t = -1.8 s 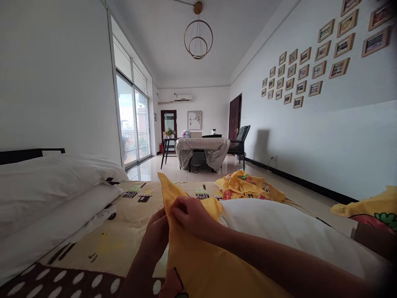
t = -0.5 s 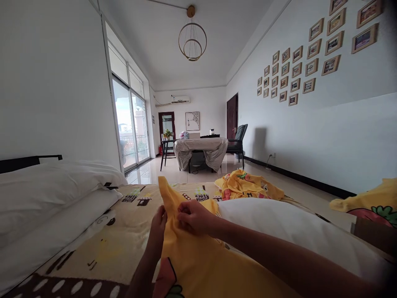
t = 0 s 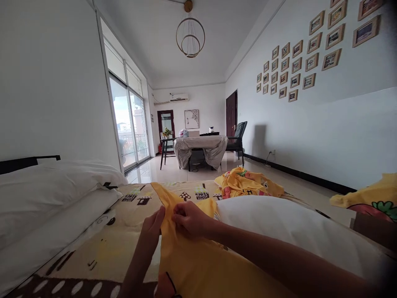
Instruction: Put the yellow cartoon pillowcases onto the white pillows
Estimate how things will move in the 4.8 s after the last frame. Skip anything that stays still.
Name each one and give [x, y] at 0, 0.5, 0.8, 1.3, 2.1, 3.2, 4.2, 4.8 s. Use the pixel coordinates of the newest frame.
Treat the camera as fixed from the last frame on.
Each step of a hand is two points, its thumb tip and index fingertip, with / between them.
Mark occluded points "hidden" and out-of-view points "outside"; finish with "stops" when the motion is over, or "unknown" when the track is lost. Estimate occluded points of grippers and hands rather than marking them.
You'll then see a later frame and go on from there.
yellow cartoon pillowcase: [195, 252] [193, 255] [191, 244] [192, 242] [182, 238] [216, 229] [217, 248] [217, 251]
white pillow: [270, 225] [270, 225] [270, 225] [270, 225] [250, 236] [395, 278] outside outside
left hand: [169, 207]/[169, 223] [173, 214]/[175, 213] [171, 214]/[169, 224] [170, 220]/[164, 234] [147, 205]/[159, 202] [178, 200]/[178, 199] [166, 228]/[165, 217] [172, 224]/[168, 206]
right hand: [173, 218]/[176, 220] [171, 226]/[174, 227] [181, 189]/[178, 190] [172, 206]/[173, 212] [186, 203]/[193, 206] [233, 183]/[242, 184] [183, 192]/[195, 197] [186, 212]/[186, 213]

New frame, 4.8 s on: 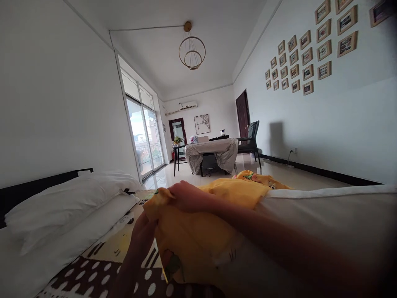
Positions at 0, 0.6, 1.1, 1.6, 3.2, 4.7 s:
yellow cartoon pillowcase: [192, 232] [193, 231] [196, 222] [200, 206] [162, 201] [174, 257]
white pillow: [279, 240] [277, 241] [282, 243] [288, 235] [268, 229] [279, 259]
left hand: [160, 211]/[162, 202] [164, 195]/[159, 196] [158, 191]/[155, 193] [166, 187]/[164, 188] unknown
right hand: [172, 204]/[173, 206] [164, 194]/[175, 197] [201, 201]/[203, 195] [226, 176]/[237, 176] [253, 151]/[250, 147] [238, 183]/[236, 181]

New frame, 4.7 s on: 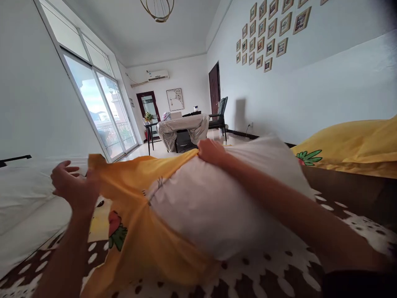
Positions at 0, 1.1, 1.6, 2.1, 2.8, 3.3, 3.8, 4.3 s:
yellow cartoon pillowcase: [143, 223] [155, 212] [159, 217] [166, 221] [170, 215] [171, 219] [151, 212] [153, 214]
white pillow: [230, 203] [229, 184] [238, 192] [232, 195] [228, 191] [228, 191] [228, 191] [219, 190]
right hand: [201, 150]/[200, 149] [201, 202]/[197, 202] [195, 213]/[192, 207] [206, 239]/[208, 228] [194, 205]/[195, 209] [194, 195]/[193, 193] [177, 175]/[176, 169] [178, 174]/[184, 177]

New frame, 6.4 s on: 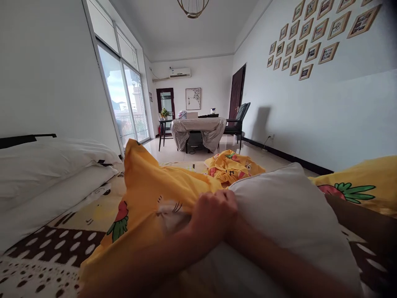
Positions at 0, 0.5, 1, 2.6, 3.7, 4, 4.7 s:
yellow cartoon pillowcase: [152, 207] [150, 205] [152, 212] [148, 211] [136, 226] [128, 226] [133, 224]
white pillow: [273, 223] [266, 221] [266, 234] [250, 220] [265, 230] [256, 226] [253, 225]
left hand: [223, 200]/[223, 199] [202, 202]/[209, 200] [222, 233]/[222, 216] unknown

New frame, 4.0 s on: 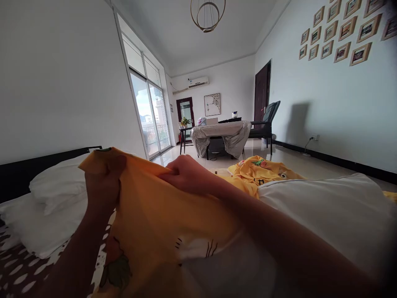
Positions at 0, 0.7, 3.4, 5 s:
yellow cartoon pillowcase: [164, 223] [166, 223] [161, 212] [187, 152]
white pillow: [292, 232] [290, 234] [278, 248] [300, 199]
left hand: [126, 160]/[119, 161] [134, 170]/[128, 158] [115, 168]/[114, 183] [112, 172]/[103, 165]
right hand: [160, 177]/[183, 177] [170, 183]/[169, 176] [222, 195]/[228, 196] [233, 145]/[227, 143]

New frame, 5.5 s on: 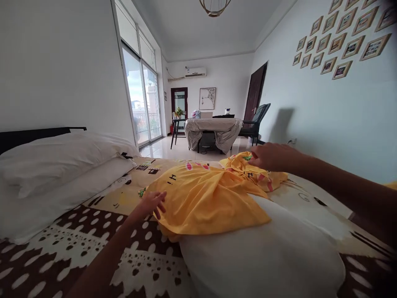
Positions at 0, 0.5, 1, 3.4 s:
yellow cartoon pillowcase: [208, 199] [204, 195] [211, 168] [208, 173]
white pillow: [251, 244] [249, 246] [219, 215] [215, 202]
left hand: [167, 191]/[164, 198] [186, 216]/[200, 235] [175, 174]/[179, 177] [160, 172]/[161, 177]
right hand: [243, 160]/[250, 158] [257, 200]/[255, 205] [243, 181]/[241, 186] [251, 197]/[243, 195]

